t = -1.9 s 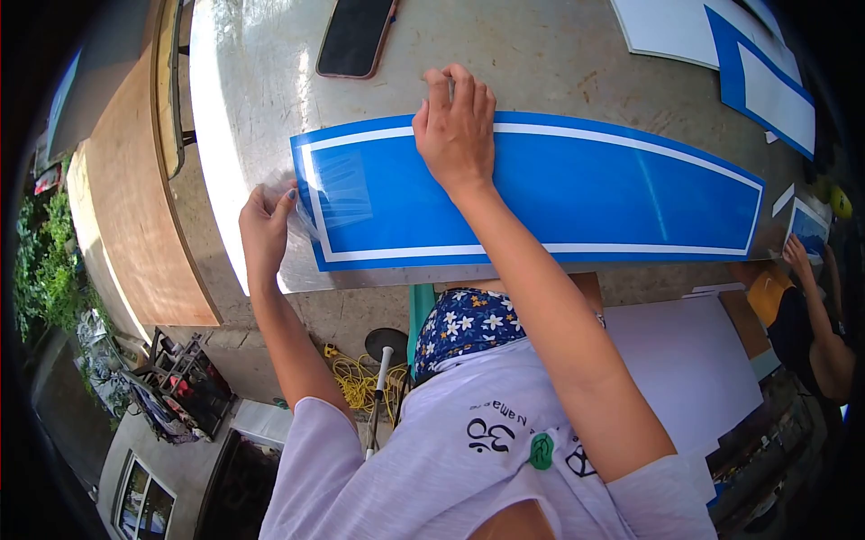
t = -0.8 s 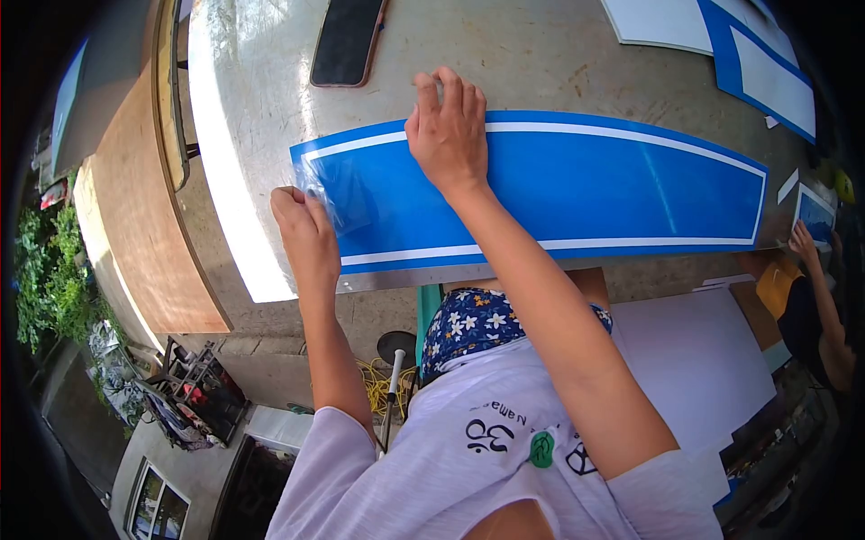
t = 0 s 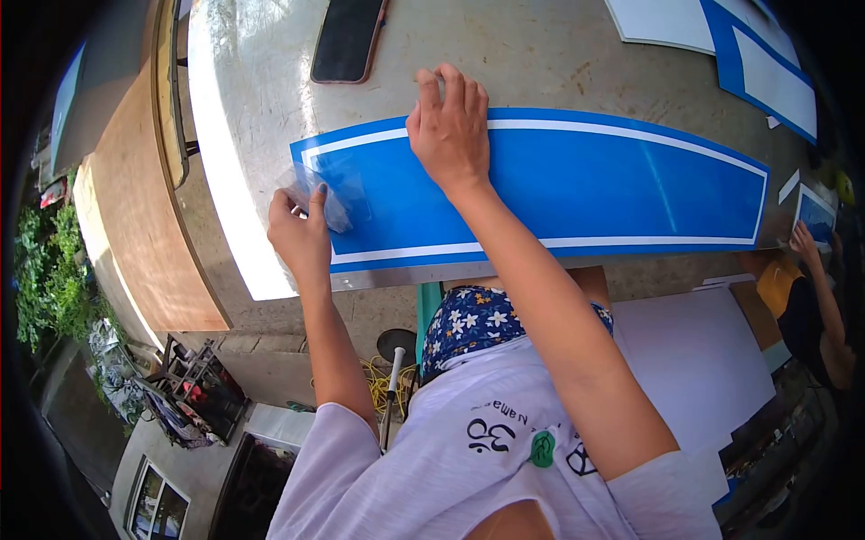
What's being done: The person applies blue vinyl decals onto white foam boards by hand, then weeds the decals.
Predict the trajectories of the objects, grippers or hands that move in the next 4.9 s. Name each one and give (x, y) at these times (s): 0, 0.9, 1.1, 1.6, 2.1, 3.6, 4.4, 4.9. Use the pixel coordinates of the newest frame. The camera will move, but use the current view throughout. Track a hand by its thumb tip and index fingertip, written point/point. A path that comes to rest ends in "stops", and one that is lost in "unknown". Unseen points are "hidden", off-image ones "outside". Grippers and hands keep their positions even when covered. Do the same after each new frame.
clear plastic transfer film: (319, 194) (300, 200) (298, 200) (292, 203) (288, 203) (304, 184) (306, 191) (294, 187)
left hand: (320, 185)/(304, 202) (299, 193)/(286, 206) (295, 194)/(286, 203) (286, 196)/(283, 186) (280, 195)/(282, 183) (301, 193)/(291, 191) (318, 194)/(303, 210) (304, 197)/(295, 215)

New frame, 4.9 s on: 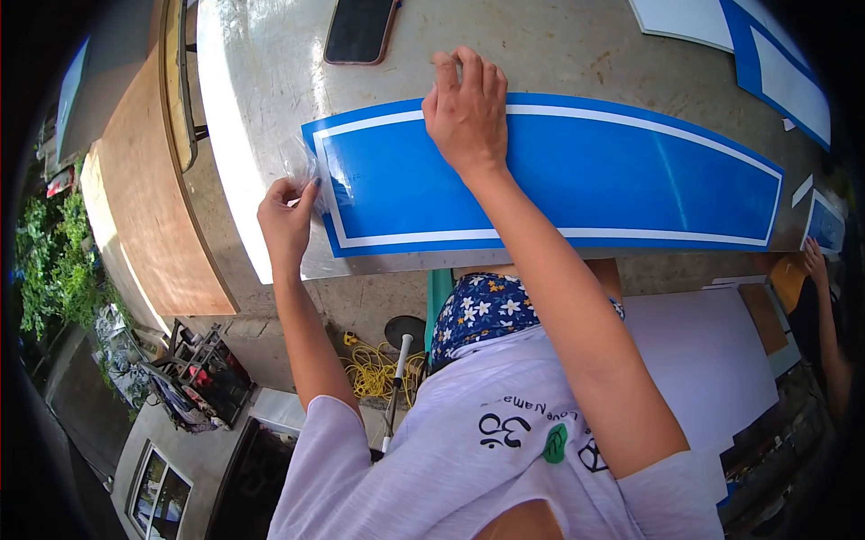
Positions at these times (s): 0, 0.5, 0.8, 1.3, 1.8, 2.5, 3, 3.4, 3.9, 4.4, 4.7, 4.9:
clear plastic transfer film: (305, 169) (295, 171) (292, 173) (290, 175) (286, 179) (265, 217) (283, 216) (468, 254) (621, 337) (613, 322) (616, 318) (627, 325)
left hand: (316, 179)/(306, 197) (308, 182)/(304, 180) (303, 182)/(299, 175) (299, 183)/(297, 172) (295, 184)/(295, 172) (254, 217)/(257, 196) (260, 217)/(271, 205) (464, 274)/(466, 247) (620, 360)/(634, 345) (610, 329)/(618, 319) (606, 317)/(610, 300) (612, 329)/(617, 309)

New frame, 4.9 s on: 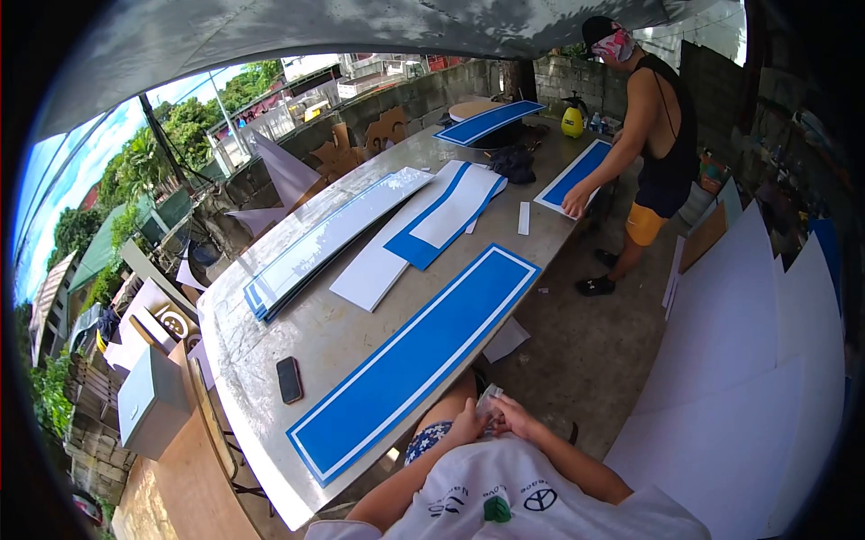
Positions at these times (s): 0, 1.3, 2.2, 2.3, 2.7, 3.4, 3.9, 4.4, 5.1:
clear plastic transfer film: (488, 402) (490, 414) (487, 419) (487, 420) (486, 418) (489, 410) stops
left hand: (487, 414)/(477, 405) (491, 427)/(482, 417) (480, 421)/(477, 424) (480, 421)/(477, 424) (482, 421)/(480, 416) (483, 409)/(479, 407) stops
right hand: (491, 397)/(488, 402) (496, 413)/(487, 393) stops

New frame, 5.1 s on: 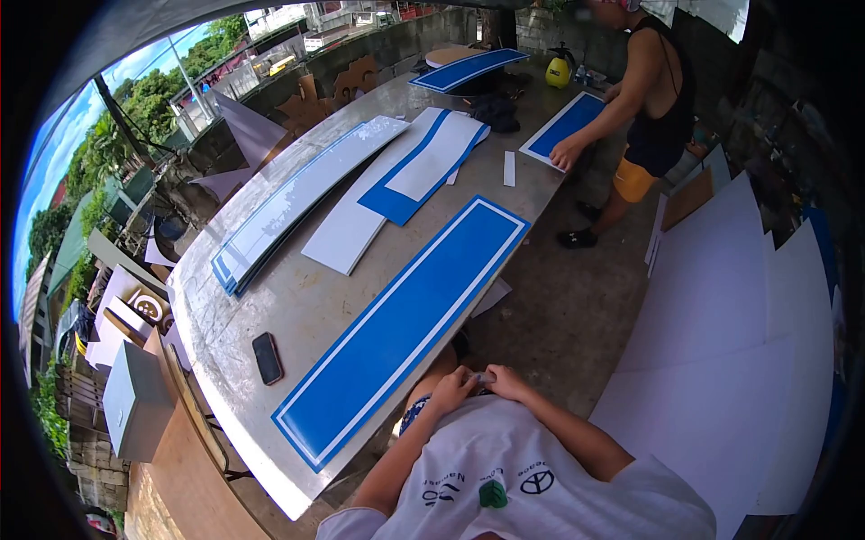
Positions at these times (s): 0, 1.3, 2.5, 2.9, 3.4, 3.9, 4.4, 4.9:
left hand: (476, 379)/(470, 375) (474, 384)/(469, 381) (467, 383)/(462, 383) (469, 384)/(465, 383) (469, 385)/(465, 384) (470, 384)/(465, 385) (470, 382)/(465, 383) (456, 374)/(453, 376)

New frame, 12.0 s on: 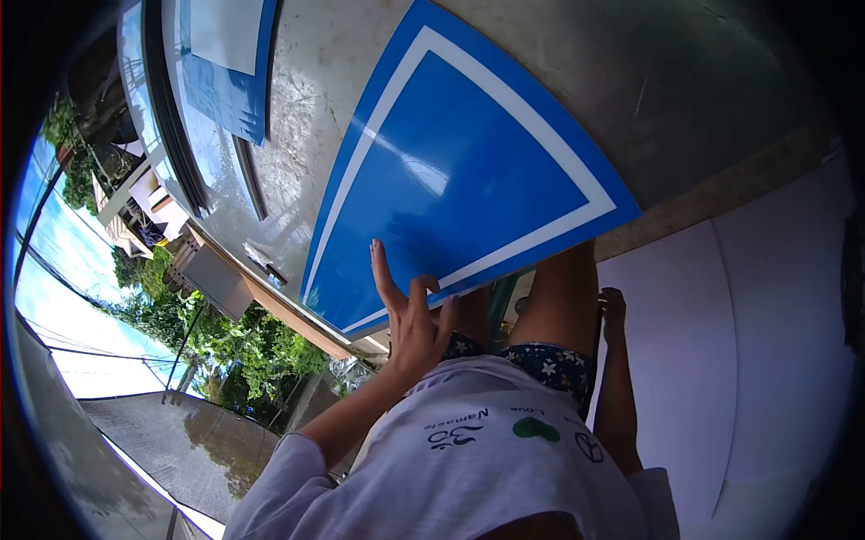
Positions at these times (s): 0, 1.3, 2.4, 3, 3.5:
left hand: (449, 296)/(437, 286) (439, 310)/(422, 283) (414, 354)/(384, 353) (365, 298)/(333, 281) (373, 297)/(336, 282)
right hand: (606, 292)/(602, 287) (601, 293)/(600, 289) (612, 266)/(614, 260) (584, 317)/(591, 311) (571, 310)/(575, 300)

